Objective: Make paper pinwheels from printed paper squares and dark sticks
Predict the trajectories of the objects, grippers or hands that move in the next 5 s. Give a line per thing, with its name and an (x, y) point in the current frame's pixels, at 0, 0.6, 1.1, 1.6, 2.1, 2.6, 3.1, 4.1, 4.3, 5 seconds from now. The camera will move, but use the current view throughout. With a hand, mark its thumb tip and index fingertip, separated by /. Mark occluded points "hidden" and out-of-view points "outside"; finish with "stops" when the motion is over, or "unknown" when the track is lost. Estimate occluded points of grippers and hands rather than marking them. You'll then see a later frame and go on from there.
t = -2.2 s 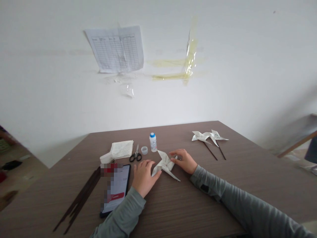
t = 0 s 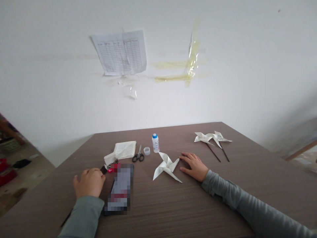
white paper pinwheel head: (166, 167) (166, 167) (166, 167) (166, 167) (166, 167) (166, 167) (167, 166) (174, 162) stops
thin dark stick: hidden hidden (111, 167) (145, 164) (149, 169) (150, 169) (149, 169) (159, 159) (160, 159) (163, 163)
left hand: (101, 176)/(104, 179) (99, 174)/(102, 177) (113, 164)/(116, 169) (146, 164)/(149, 166) (146, 165)/(150, 167) (144, 171)/(147, 172) (143, 172)/(147, 174) (151, 162)/(156, 163) (152, 162)/(157, 163) (156, 166)/(162, 165)
right hand: (179, 169)/(176, 159) (179, 169)/(176, 159) (179, 169)/(176, 159) (178, 169)/(176, 159) (179, 168)/(177, 159) (174, 157)/(172, 155) (167, 166)/(166, 162) (175, 158)/(174, 160) (178, 158)/(174, 160) (178, 159)/(173, 161)

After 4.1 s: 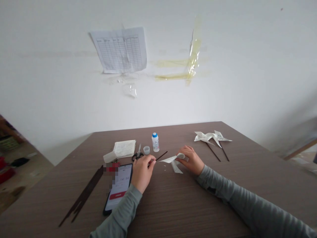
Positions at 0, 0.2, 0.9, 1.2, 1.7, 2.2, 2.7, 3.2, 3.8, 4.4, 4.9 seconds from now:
thin dark stick: (158, 159) (160, 158) (163, 162) (164, 163) (164, 163) (164, 162) (163, 163) (160, 164) (163, 164) stops
left hand: (151, 161)/(155, 162) (152, 162)/(157, 163) (156, 165)/(162, 164) (156, 166)/(162, 165) (156, 165)/(163, 165) (156, 166)/(163, 165) (154, 166)/(161, 165) (152, 167)/(156, 168) (155, 167)/(160, 167) stops

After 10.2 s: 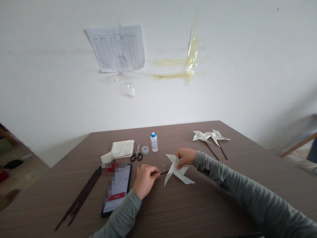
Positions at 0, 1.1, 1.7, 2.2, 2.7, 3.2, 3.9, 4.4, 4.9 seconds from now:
white paper pinwheel head: (176, 169) (176, 170) (177, 170) (176, 169) (175, 168) (175, 168) (175, 167) (175, 167) (175, 160)
right hand: (178, 169)/(178, 167) (177, 171)/(176, 167) (179, 170)/(175, 167) (180, 169)/(176, 166) (176, 169)/(176, 168) (175, 169)/(177, 166) (175, 169)/(173, 165) (175, 169)/(174, 165) (173, 159)/(174, 159)

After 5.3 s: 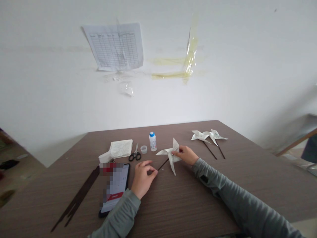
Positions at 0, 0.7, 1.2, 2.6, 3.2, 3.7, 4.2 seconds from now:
white paper pinwheel head: (171, 153) (163, 137) (168, 136) (170, 134) (178, 141) (182, 140) (191, 137)
thin dark stick: (162, 165) (159, 152) (165, 155) (175, 157) (185, 156) (189, 155) (199, 151)
left hand: (154, 171)/(156, 174) (154, 160)/(155, 163) (163, 160)/(164, 163) (163, 167)/(165, 162) (162, 174)/(164, 163) stops
right hand: (170, 152)/(174, 156) (168, 154)/(169, 158) (164, 156)/(165, 159) (174, 154)/(176, 156) (186, 156)/(183, 154) (188, 155)/(185, 153) (198, 150)/(195, 149)

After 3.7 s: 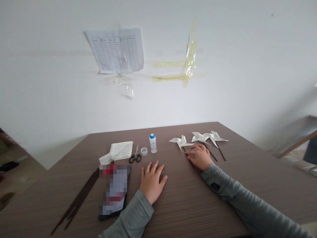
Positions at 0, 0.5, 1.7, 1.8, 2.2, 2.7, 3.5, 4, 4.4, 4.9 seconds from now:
white paper pinwheel head: (181, 142) (191, 140) (195, 139) stops
thin dark stick: (189, 157) (198, 153) (203, 153) stops
printed paper square: (122, 150) (122, 150) (122, 150) (122, 150) (122, 150) (122, 150) (123, 148) (125, 147) (135, 152) (144, 161)
left hand: (163, 176)/(165, 166) (162, 177)/(164, 166) (162, 176)/(165, 167) (162, 176)/(165, 167) (147, 168)/(150, 161) (128, 155)/(129, 152) (127, 152)/(128, 154) (127, 147)/(129, 149) (136, 151)/(140, 154) (152, 170)/(156, 170)
right hand: (188, 157)/(184, 155) (198, 152)/(194, 151) (176, 166)/(170, 161) (176, 167)/(170, 163) (175, 167)/(170, 160) (174, 167)/(170, 161) (176, 168)/(172, 162) (177, 169)/(173, 164) (178, 170)/(175, 166) (177, 169)/(176, 167)

